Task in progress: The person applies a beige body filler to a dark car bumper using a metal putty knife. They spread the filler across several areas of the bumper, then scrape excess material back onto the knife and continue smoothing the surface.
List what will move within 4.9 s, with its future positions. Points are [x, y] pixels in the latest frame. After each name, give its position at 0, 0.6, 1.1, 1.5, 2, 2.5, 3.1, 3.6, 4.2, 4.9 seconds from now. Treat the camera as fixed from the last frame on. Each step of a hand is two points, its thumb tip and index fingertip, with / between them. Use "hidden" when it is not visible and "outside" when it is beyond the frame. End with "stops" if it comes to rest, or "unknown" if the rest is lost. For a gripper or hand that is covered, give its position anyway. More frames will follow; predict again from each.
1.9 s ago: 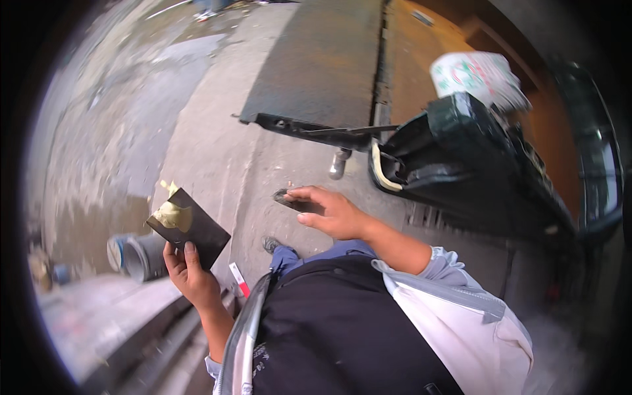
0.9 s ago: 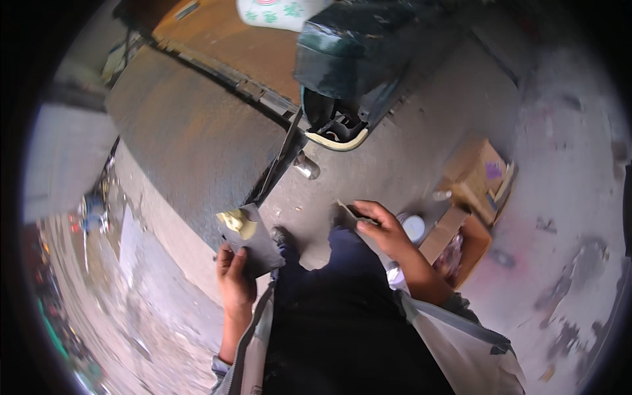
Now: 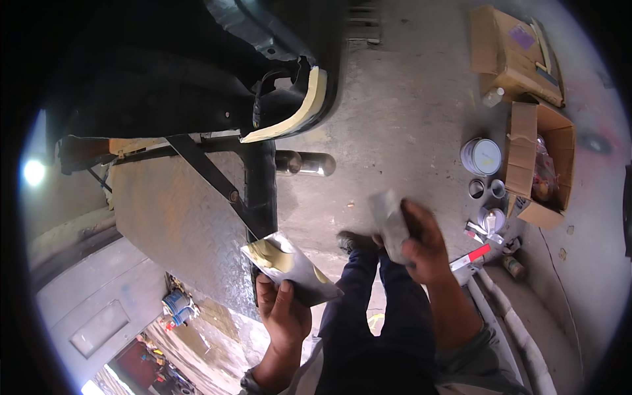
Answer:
metal plate with beige filler blob: [291, 269] [275, 285] [263, 280] [257, 282] [263, 253] [250, 237] [225, 249] [241, 265] [253, 259] [276, 259]
flat metal putty scraper: [391, 227] [318, 145] [305, 150] [322, 149] [321, 262] [350, 237] [346, 198] [324, 154] [346, 140] [361, 95]
left hand: [285, 285]/[273, 264] [270, 301]/[257, 282] [255, 295]/[244, 275] [252, 296]/[240, 278] [251, 269]/[246, 247] [245, 263]/[232, 244] [228, 281]/[213, 266] [234, 282]/[230, 268] [245, 277]/[241, 263] [269, 276]/[263, 265]
right hand: [401, 244]/[405, 203] [324, 156]/[358, 114] [317, 162]/[348, 120] [316, 163]/[352, 122] [317, 285]/[319, 225] [348, 269]/[347, 224] [340, 232]/[328, 191] [300, 175]/[286, 141] [323, 167]/[305, 135] [354, 130]/[322, 111]

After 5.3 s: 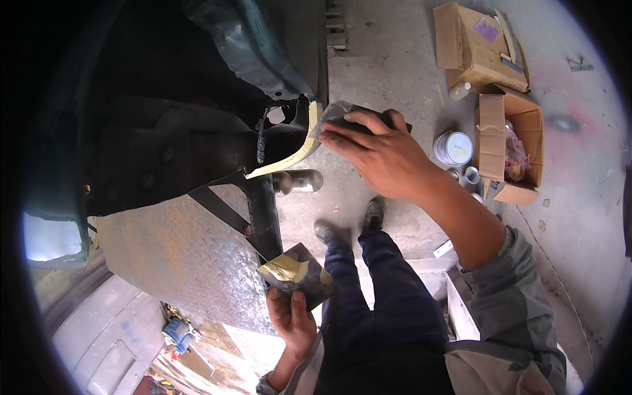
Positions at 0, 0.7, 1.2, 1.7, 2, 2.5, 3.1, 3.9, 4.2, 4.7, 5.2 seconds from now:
metal plate with beige filler blob: [297, 276] [292, 266] [269, 247] [274, 271] [263, 269] [248, 269] [235, 258] [258, 281] [260, 279] [260, 255] [247, 242]
flat metal putty scraper: [359, 125] [368, 134] [372, 157] [355, 125] [347, 150] [318, 187] [321, 252] [312, 183] [334, 171] [329, 261] [322, 250]
left hand: [295, 294]/[285, 284] [289, 284]/[280, 271] [267, 272]/[251, 251] [269, 288]/[256, 269] [259, 287]/[247, 270] [243, 288]/[231, 269] [233, 281]/[220, 254] [256, 299]/[243, 279] [257, 297]/[244, 276] [257, 276]/[245, 253] [250, 273]/[235, 256]
right hand: [358, 152]/[325, 132] [359, 165]/[335, 135] [367, 188]/[347, 154] [350, 152]/[321, 118] [336, 179]/[319, 143] [294, 206]/[290, 174] [323, 279]/[304, 255] [302, 214]/[289, 195] [326, 202]/[313, 186] [342, 293]/[324, 267] [325, 276]/[301, 258]

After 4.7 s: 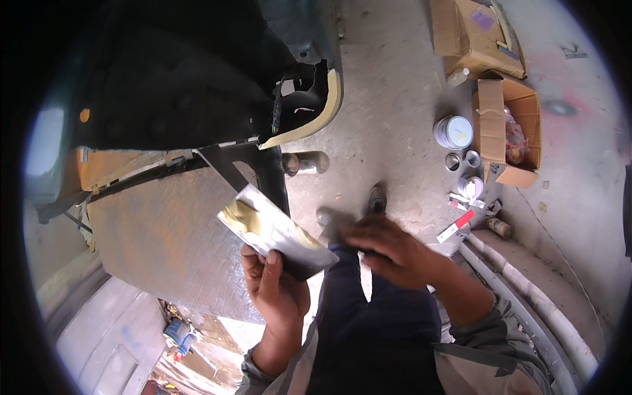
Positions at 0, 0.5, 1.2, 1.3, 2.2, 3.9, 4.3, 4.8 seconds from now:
metal plate with beige filler blob: [275, 232] [262, 217] [266, 250] [264, 249] [266, 249] [261, 257] [264, 258] [268, 240]
flat metal putty scraper: [354, 233] [346, 221] [346, 151] [346, 153] [352, 152] [312, 155] [351, 137] [326, 254]
left hand: [273, 256]/[258, 231] [266, 252]/[248, 233] [265, 273]/[251, 257] [264, 272]/[250, 257] [266, 272]/[252, 257] [258, 278]/[244, 257] [261, 279]/[247, 258] [269, 265]/[254, 241]
right hand: [368, 268]/[349, 239] [349, 249]/[324, 230] [326, 171]/[311, 145] [328, 174]/[312, 148] [329, 176]/[316, 150] [303, 189]/[293, 174] [343, 171]/[327, 157] [357, 265]/[332, 239]

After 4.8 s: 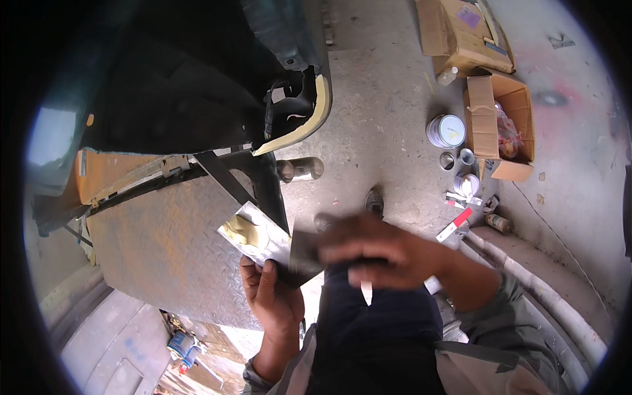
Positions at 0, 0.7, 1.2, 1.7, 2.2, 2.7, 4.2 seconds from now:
metal plate with beige filler blob: [265, 243] [264, 250] [258, 245] [263, 264] [343, 337] outside outside
flat metal putty scraper: [321, 252] [346, 148] [347, 170] [316, 248] [432, 304] [391, 387] outside
left hand: [267, 268]/[252, 245] [262, 273]/[247, 250] [256, 267]/[237, 237] [261, 282]/[249, 257] [334, 355]/[326, 336] outside outside
right hand: [353, 263]/[326, 237] [333, 174]/[320, 146] [341, 191]/[339, 163] [328, 277]/[316, 248] [446, 307]/[438, 273] [400, 391]/[378, 368] outside

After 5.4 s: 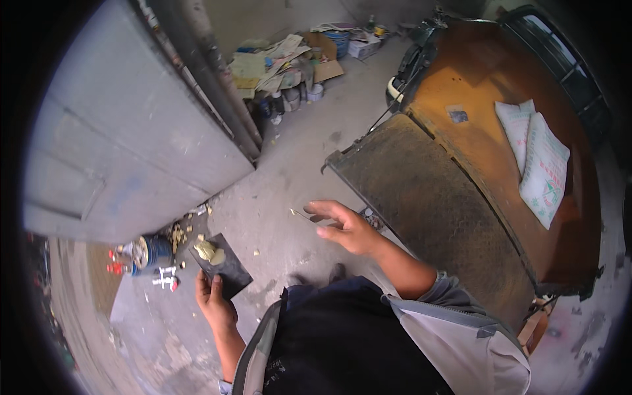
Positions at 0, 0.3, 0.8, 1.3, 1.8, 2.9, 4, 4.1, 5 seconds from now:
metal plate with beige filler blob: [220, 266] [222, 182] [245, 108] [302, 51] [362, 52] [353, 64] [350, 61] stops
flat metal putty scraper: [314, 218] [314, 160] [329, 122] [350, 86] [364, 91] [372, 90] [380, 90] [382, 92] [391, 101]
left hand: [217, 276]/[208, 261] [214, 188]/[214, 174] [237, 108]/[242, 102] [295, 50]/[302, 49] [358, 46]/[366, 48] [354, 58]/[358, 65] unknown
right hand: [319, 233]/[311, 206] [315, 162]/[316, 149] [330, 120]/[337, 114] [348, 84]/[355, 82] [364, 89]/[374, 94] [362, 84]/[374, 89] [376, 81]/[385, 84] [380, 83]/[386, 86] [385, 97]/[394, 95]

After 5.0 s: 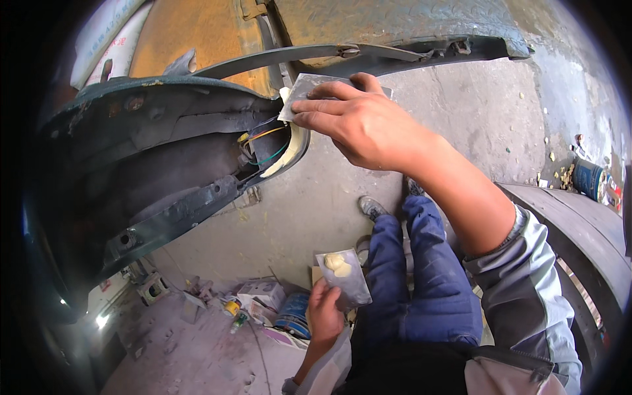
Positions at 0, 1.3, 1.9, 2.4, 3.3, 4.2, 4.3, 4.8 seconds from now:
metal plate with beige filler blob: [344, 278] [351, 278] [349, 280] [343, 281] [291, 269] [285, 272] [281, 271] [261, 277]
flat metal putty scraper: [331, 100] [332, 86] [342, 95] [341, 146] [295, 223] [341, 102] [336, 125] [299, 196]
left hand: [336, 290]/[333, 273] [345, 289]/[341, 272] [342, 290]/[339, 273] [336, 291]/[335, 274] [288, 281]/[283, 258] [281, 289]/[268, 261] [277, 288]/[264, 260] [258, 294]/[245, 266]
right hand: [336, 125]/[306, 117] [329, 113]/[302, 99] [328, 125]/[310, 113] [321, 178]/[308, 154] [309, 272]/[282, 250] [332, 134]/[310, 117] [329, 160]/[311, 139] [285, 233]/[275, 206]

